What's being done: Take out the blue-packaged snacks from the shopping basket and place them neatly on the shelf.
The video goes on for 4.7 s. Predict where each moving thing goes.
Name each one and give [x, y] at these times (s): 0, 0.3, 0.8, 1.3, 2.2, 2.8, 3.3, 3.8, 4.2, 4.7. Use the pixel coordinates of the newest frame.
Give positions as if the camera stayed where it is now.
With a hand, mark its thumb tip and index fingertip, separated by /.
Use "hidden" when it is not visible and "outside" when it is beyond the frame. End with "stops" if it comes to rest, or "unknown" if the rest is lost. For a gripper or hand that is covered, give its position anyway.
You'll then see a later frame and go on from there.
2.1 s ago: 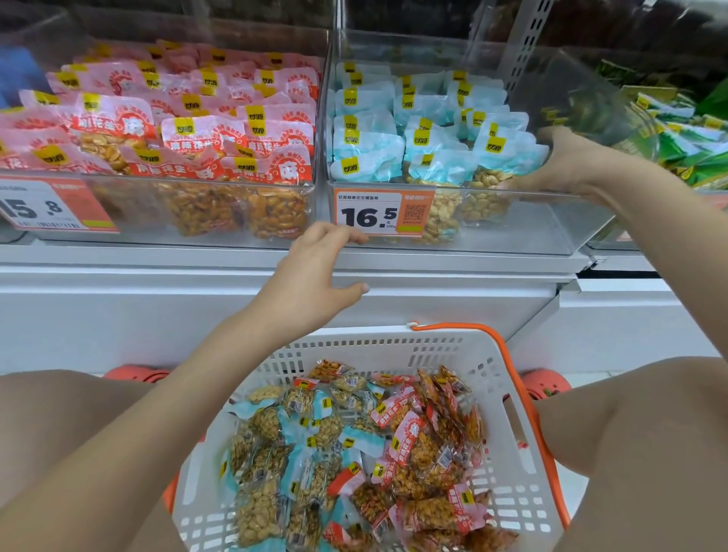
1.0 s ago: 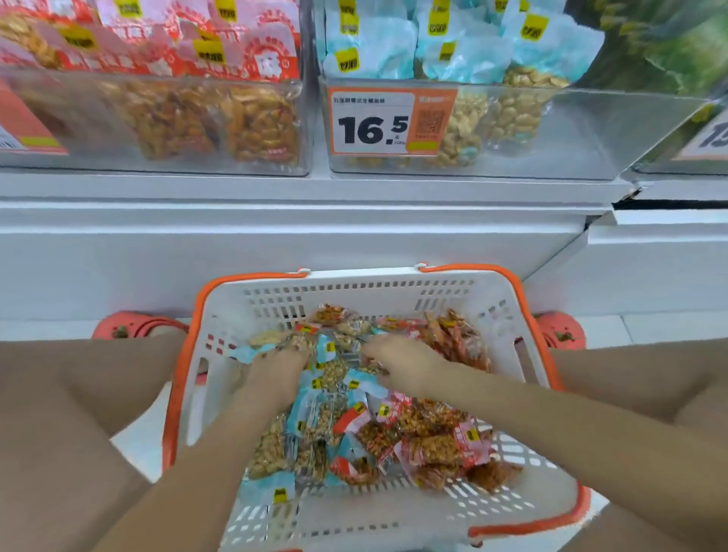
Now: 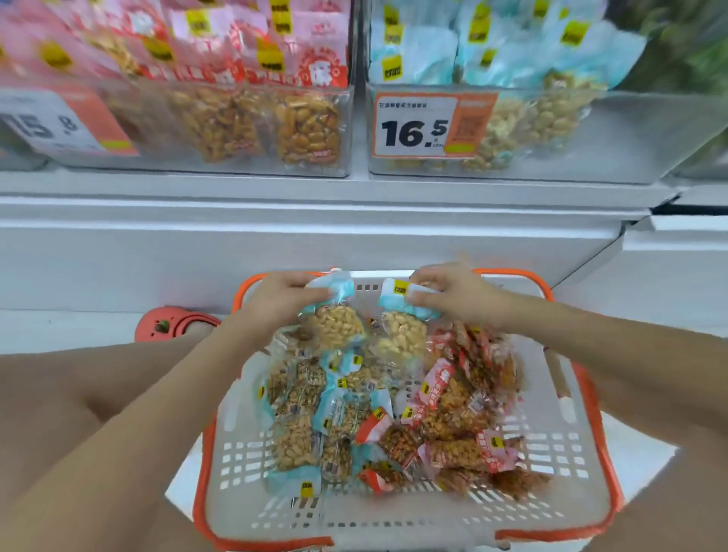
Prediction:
blue peanut packet: [334, 312] [357, 265] [395, 256] [442, 245] outside outside [613, 8] [602, 52] outside [446, 160]
blue peanut packet: [403, 322] [418, 296] [440, 255] [464, 244] outside [671, 5] [621, 74] [630, 103] stops
left hand: [336, 290]/[334, 286] [362, 230]/[389, 254] [380, 203]/[453, 256] [471, 270]/[464, 249] [457, 203]/[441, 184] [463, 210]/[447, 188] [460, 219]/[444, 194] [460, 225]/[448, 202] [476, 209]/[466, 192] [464, 182]/[459, 172]
right hand: [403, 293]/[407, 296] [404, 246]/[408, 249] [417, 207]/[422, 211] [444, 217]/[457, 164] outside [627, 35]/[610, 7] [595, 78]/[599, 17] [621, 29]/[603, 55] outside [565, 31]/[547, 53]

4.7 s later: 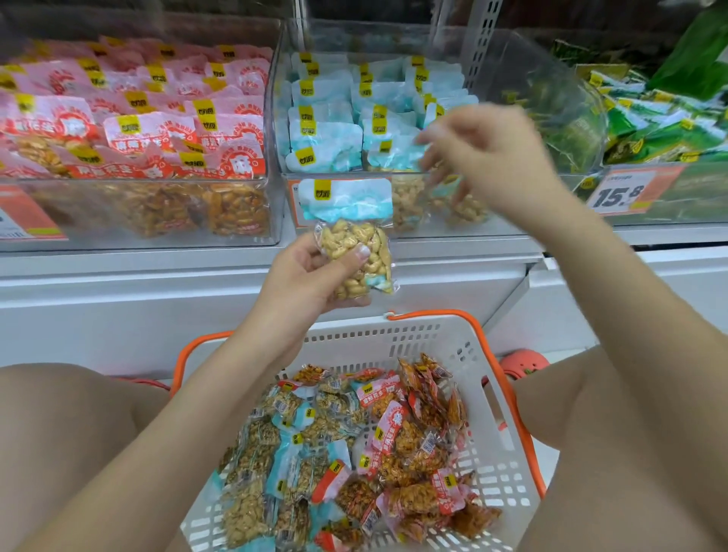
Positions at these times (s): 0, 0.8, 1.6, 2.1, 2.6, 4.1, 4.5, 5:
blue peanut packet: [350, 233] [352, 251] [284, 348] [259, 437] [271, 353] [361, 332] [596, 66] [513, 34]
blue peanut packet: [466, 203] [454, 182] stops
blue peanut packet: hidden hidden hidden [318, 405] [327, 399] [378, 322] [601, 101] [513, 46]
left hand: [366, 251]/[364, 241] [368, 265]/[366, 253] [304, 349]/[300, 343] [276, 435]/[262, 431] [279, 365]/[274, 352] [399, 367]/[342, 303] [352, 213]/[342, 161] [352, 191]/[345, 182]
right hand: [431, 133]/[422, 147] [456, 139]/[454, 153] [356, 358]/[351, 349] [330, 423]/[310, 394] [323, 370]/[320, 378] [365, 350]/[353, 316] [566, 117]/[584, 53] [487, 88]/[503, 24]

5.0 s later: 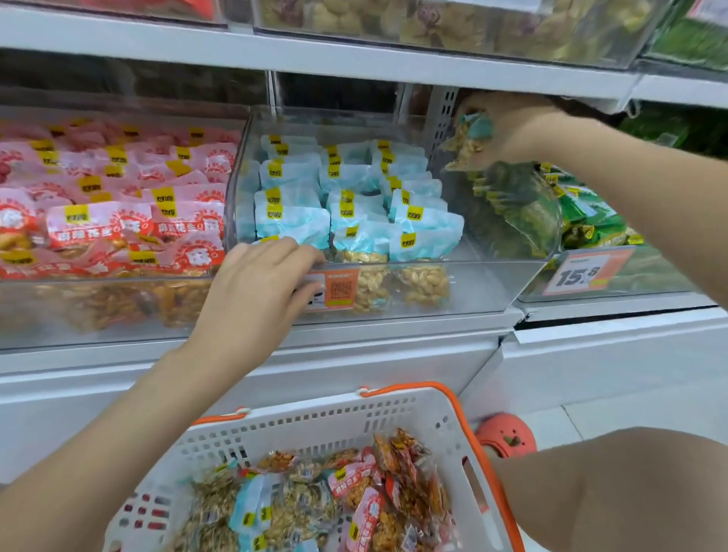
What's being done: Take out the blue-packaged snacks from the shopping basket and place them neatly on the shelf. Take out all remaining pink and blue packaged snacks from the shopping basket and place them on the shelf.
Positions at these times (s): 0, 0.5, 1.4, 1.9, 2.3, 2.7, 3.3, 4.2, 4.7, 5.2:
blue peanut packet: [469, 131] [441, 162] stops
blue peanut packet: [470, 142] [443, 171] stops
pink peanut packet: outside outside outside outside outside outside [296, 492] [264, 349] [348, 351] [332, 366]
pink peanut packet: hidden hidden hidden [353, 496] [352, 486] [352, 486] [347, 494] [308, 379] [304, 368] [293, 357]
left hand: [317, 283]/[311, 271] [322, 278]/[318, 271] [291, 289]/[300, 277] [236, 533]/[253, 515] outside outside [292, 456]/[295, 464] [272, 357]/[324, 373] [294, 371]/[290, 355] [282, 344]/[274, 359]
right hand: [448, 176]/[459, 121] [439, 177]/[438, 138] [486, 157]/[464, 139] [379, 504]/[345, 481] [368, 521]/[354, 515] [371, 525]/[362, 524] [328, 459]/[336, 458] [300, 327]/[310, 329] [320, 307]/[318, 313] [315, 313]/[298, 310]

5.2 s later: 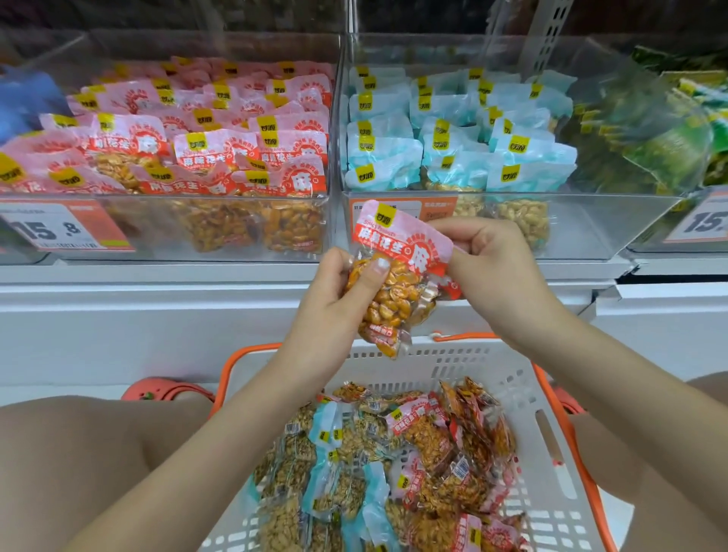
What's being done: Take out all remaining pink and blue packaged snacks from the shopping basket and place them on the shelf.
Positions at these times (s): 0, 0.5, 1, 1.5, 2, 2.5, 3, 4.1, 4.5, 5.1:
pink peanut packet: [432, 287] [423, 298] [416, 288] [341, 225] [358, 263] [312, 209] [119, 39] [102, 37] stops
pink peanut packet: [392, 277] [410, 290] [404, 298] [361, 268] [359, 265] [315, 213] [121, 45] [102, 41] stops
left hand: [387, 260]/[373, 279] [414, 283]/[411, 254] [414, 287]/[414, 295] [360, 244]/[360, 244] [384, 332]/[370, 260] [279, 197]/[276, 208] [141, 204]/[117, 177] [143, 193]/[122, 158] [129, 203]/[103, 142] [369, 423]/[376, 409]
right hand: [413, 238]/[400, 231] [416, 229]/[401, 233] [407, 225]/[389, 230] [344, 297]/[348, 236] [353, 289]/[358, 233] [287, 238]/[312, 199] [78, 52]/[129, 52] [104, 62]/[140, 21] [116, 63]/[157, 43] [442, 432]/[423, 399]

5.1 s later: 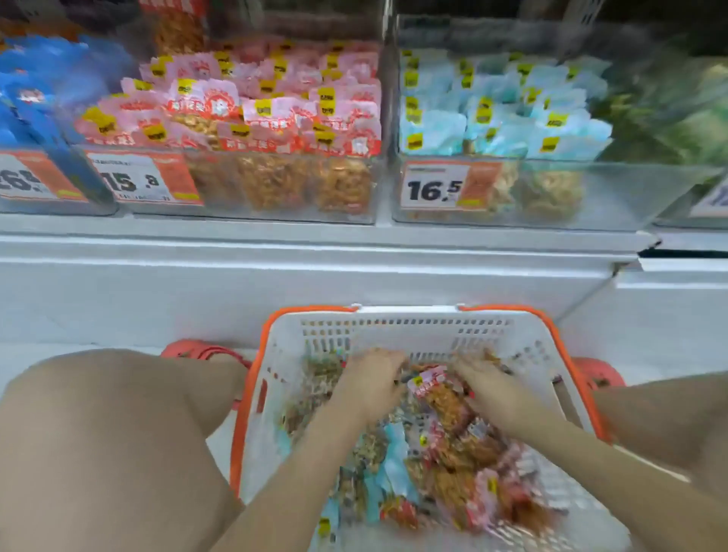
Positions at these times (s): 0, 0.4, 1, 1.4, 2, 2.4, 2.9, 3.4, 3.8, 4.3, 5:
pink peanut packet: hidden [443, 441] [427, 416] [373, 293] [403, 275] [403, 279] [433, 291] [440, 286] [452, 268] [317, 45] outside
pink peanut packet: hidden hidden [472, 429] [448, 313] [416, 269] [410, 269] [432, 284] [434, 282] [440, 263] [316, 43] outside
left hand: [402, 377]/[407, 367] [418, 450]/[416, 437] [420, 411]/[400, 399] [366, 285]/[367, 294] [406, 241]/[444, 257] [422, 264]/[421, 256] [441, 281]/[444, 259] [461, 317]/[443, 249] [463, 314]/[440, 227] [208, 134]/[197, 127] [218, 161]/[201, 120]
right hand: [466, 392]/[448, 363] [467, 437]/[476, 391] [467, 425]/[469, 409] [468, 301]/[473, 296] [433, 305]/[420, 277] [437, 306]/[419, 296] [447, 271]/[430, 259] [439, 284]/[429, 250] [453, 298]/[449, 242] [299, 69]/[312, 39] [131, 14]/outside

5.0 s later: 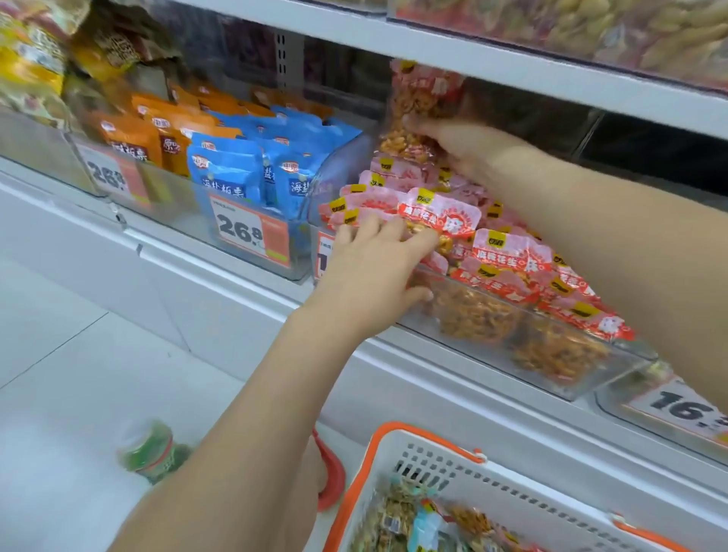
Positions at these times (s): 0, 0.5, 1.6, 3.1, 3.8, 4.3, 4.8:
pink peanut packet: [423, 105] [421, 115] [426, 125] [441, 113] [447, 101] [438, 114] [428, 105]
pink peanut packet: [419, 108] [408, 123] [403, 137] [400, 144] stops
right hand: [398, 122]/[428, 103] [390, 138]/[420, 109] [424, 118]/[433, 136] [415, 132]/[426, 137] [425, 118]/[442, 113] [424, 110]/[437, 93] [424, 141]/[427, 135]

